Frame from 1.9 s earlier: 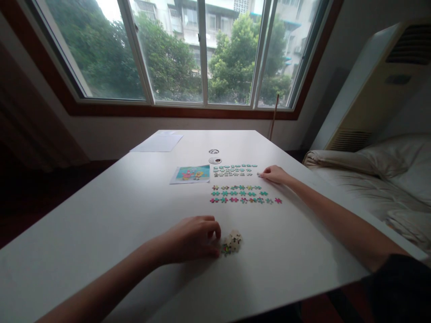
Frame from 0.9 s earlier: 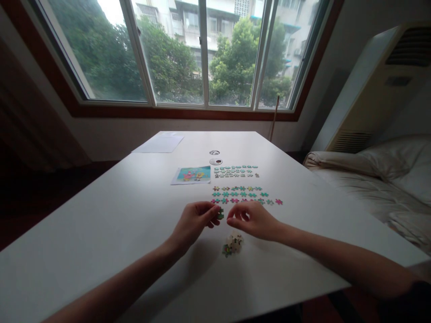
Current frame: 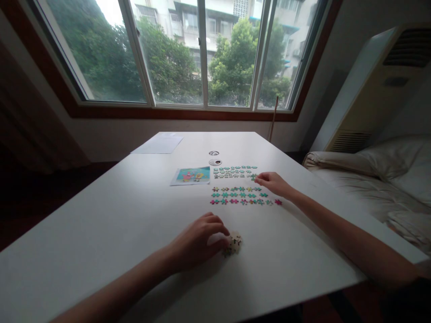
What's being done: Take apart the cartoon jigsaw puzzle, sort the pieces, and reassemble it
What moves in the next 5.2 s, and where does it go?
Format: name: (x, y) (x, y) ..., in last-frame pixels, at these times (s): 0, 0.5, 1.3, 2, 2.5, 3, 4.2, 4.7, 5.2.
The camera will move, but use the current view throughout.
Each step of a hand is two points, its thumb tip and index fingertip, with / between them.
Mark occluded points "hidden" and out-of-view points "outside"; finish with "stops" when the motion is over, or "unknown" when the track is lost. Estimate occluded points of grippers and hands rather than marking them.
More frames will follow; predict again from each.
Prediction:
dark patterned edge puzzle piece: hidden hidden hidden (229, 216) (242, 192) (250, 180) (264, 177) stops
teal puzzle piece: hidden hidden hidden hidden hidden hidden hidden (227, 218) (243, 192)
left hand: (227, 241)/(230, 239) (222, 233)/(230, 237) (226, 233)/(238, 234) (229, 216)/(226, 218) (222, 220)/(222, 221) (222, 231)/(230, 233) (223, 227)/(228, 230) (220, 217)/(222, 219) (218, 220)/(222, 221)
right hand: (255, 180)/(257, 184) (255, 172)/(260, 177) (243, 207)/(247, 210) (235, 221)/(235, 222) (244, 200)/(246, 203) (254, 183)/(255, 185) (265, 176)/(261, 174) (235, 219)/(234, 220) (246, 192)/(247, 197)

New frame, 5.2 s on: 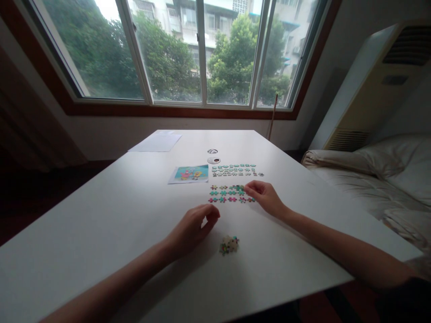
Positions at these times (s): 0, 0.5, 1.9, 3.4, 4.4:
teal puzzle piece: (240, 189) (258, 187) (266, 188) stops
pink and teal puzzle piece: hidden hidden (225, 217) (272, 192) (272, 193)
green and yellow puzzle piece: hidden hidden hidden (227, 226) (235, 214)
left hand: (215, 218)/(219, 219) (218, 229)/(224, 233) (224, 213)/(221, 225) (226, 226)/(229, 225) (223, 222)/(228, 220)
right hand: (244, 190)/(245, 195) (261, 186)/(264, 189) (236, 218)/(235, 219) (271, 191)/(277, 194) (240, 216)/(242, 217)

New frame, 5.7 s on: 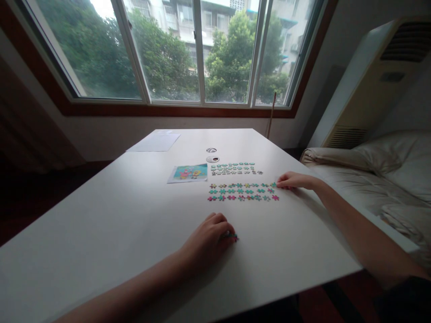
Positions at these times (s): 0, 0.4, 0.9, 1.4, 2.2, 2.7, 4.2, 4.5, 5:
cartoon reference picture card: (189, 173) (189, 173) (189, 173) (189, 173) (189, 173) (189, 173) (181, 181) (176, 189) (175, 192)
teal and magenta puzzle piece: (234, 237) (230, 220) (230, 218) (249, 180) (279, 190) stops
yellow-green edge puzzle piece: (220, 240) (220, 240) (220, 240) (221, 240) (219, 235) (223, 216) (266, 173) stops
left hand: (231, 239)/(235, 238) (226, 224)/(227, 225) (228, 221)/(227, 221) (218, 232)/(220, 233) (215, 240)/(217, 235) (222, 219)/(217, 220) (186, 205)/(180, 191) (182, 220)/(175, 202) (180, 226)/(172, 207)
right hand: (276, 187)/(281, 190) (259, 186)/(260, 188) (234, 219)/(236, 222) (255, 181)/(255, 185) (279, 190)/(286, 192) (230, 220)/(230, 222) (267, 173)/(268, 173) stops

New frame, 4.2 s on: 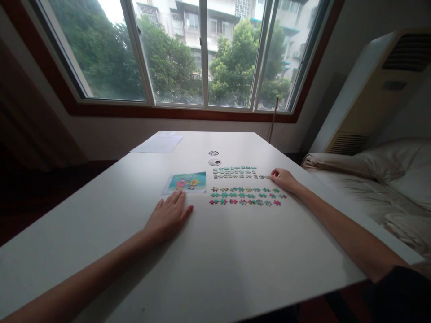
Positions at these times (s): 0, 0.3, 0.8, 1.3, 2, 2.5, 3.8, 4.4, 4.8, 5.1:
cartoon reference picture card: (186, 183) (182, 191) (179, 194) (180, 193) (178, 190) stops
light green corner puzzle piece: (242, 177) (242, 177) (242, 177) (242, 177) (242, 174) (242, 174) (231, 241) (249, 237) (253, 237) (252, 236)
left hand: (190, 207)/(184, 193) (187, 221)/(180, 203) (185, 227)/(177, 208) (188, 224)/(186, 207) (212, 217)/(213, 223) (211, 217)/(212, 223) (206, 219)/(207, 224) (208, 219)/(210, 224) (205, 195)/(206, 198) (214, 167)/(213, 164)
right hand: (270, 177)/(271, 177) (269, 178)/(268, 177) (270, 177)/(269, 176) (270, 175)/(269, 174) (242, 176)/(241, 175) (243, 177)/(241, 175) (236, 237)/(230, 235) (253, 243)/(248, 237) (255, 248)/(252, 236) (256, 243)/(253, 233)

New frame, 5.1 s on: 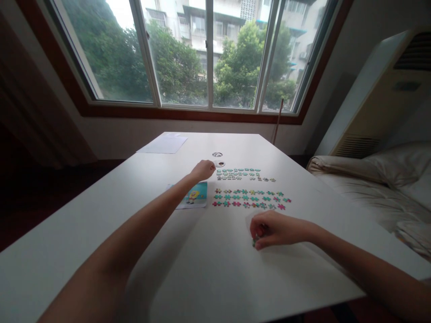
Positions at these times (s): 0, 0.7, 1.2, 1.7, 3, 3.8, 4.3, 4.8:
teal corner puzzle piece: (219, 170) (219, 169) (235, 213) (235, 219) stops
teal-green corner puzzle piece: (219, 175) (219, 175) (219, 175) (219, 175) (219, 175) (220, 214) stops
green corner puzzle piece: (253, 179) (253, 179) (253, 179) (253, 179) (253, 179) (253, 179) (223, 242) (221, 245)
left hand: (218, 170)/(217, 167) (222, 166)/(221, 164) (234, 211)/(237, 211) (215, 215)/(218, 217) (205, 204)/(208, 207) (213, 222)/(223, 215) (209, 243)/(218, 245) (215, 256)/(226, 251)
right hand: (259, 251)/(256, 240) (256, 238)/(254, 235) (253, 192)/(255, 194) (228, 172)/(226, 172) (223, 216)/(221, 213) (253, 181)/(253, 179) (228, 245)/(225, 243) (253, 243)/(254, 240)

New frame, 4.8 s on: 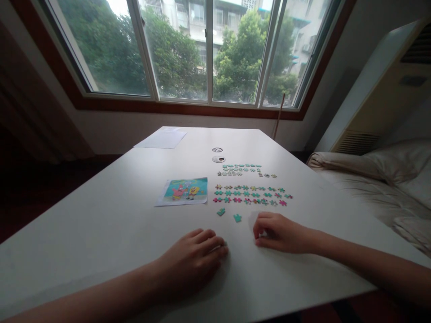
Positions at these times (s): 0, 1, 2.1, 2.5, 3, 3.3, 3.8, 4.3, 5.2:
teal corner puzzle piece: (238, 218) (257, 219) (261, 219) (261, 217) (262, 218) (259, 216) stops
teal-green corner puzzle piece: (221, 212) (222, 215) (223, 220) (223, 220) (223, 219) (220, 216) (218, 216) stops
light teal edge puzzle piece: (226, 170) (226, 170) (226, 170) (226, 170) (226, 170) (226, 170) (226, 170) (223, 168) (271, 213)
left hand: (218, 260)/(231, 255) (216, 228)/(227, 220) (213, 231)/(226, 227) (213, 233)/(226, 229) (212, 233)/(225, 227) (211, 230)/(224, 224) (208, 230)/(221, 225) stops
right hand: (260, 245)/(261, 242) (260, 223)/(259, 219) (267, 217)/(261, 217) (267, 222)/(262, 217) (267, 220)/(262, 215) (258, 192)/(256, 192) (227, 169)/(225, 168) (225, 172)/(224, 169) (273, 218)/(272, 214)

